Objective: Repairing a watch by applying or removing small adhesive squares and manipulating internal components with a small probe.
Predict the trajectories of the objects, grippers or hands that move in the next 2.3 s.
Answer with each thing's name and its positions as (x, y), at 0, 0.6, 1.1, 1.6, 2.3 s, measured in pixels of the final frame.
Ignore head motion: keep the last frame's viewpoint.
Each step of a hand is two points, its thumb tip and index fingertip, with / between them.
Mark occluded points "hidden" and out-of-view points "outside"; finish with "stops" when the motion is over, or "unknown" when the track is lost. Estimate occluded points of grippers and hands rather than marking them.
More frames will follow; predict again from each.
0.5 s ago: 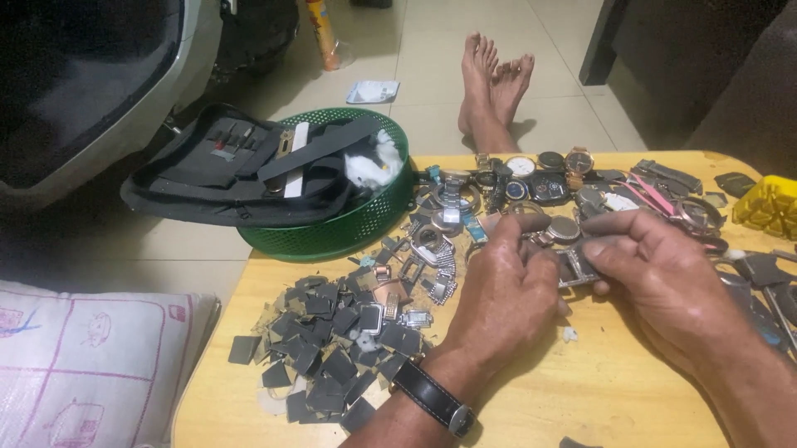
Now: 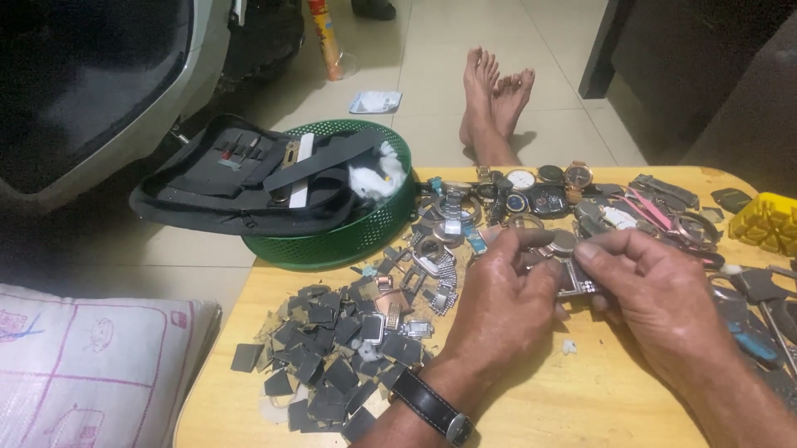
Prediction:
left hand: (553, 272)/(550, 237) (558, 276)/(558, 241) (560, 279)/(561, 246) (567, 275)/(571, 264) (551, 269)/(562, 284)

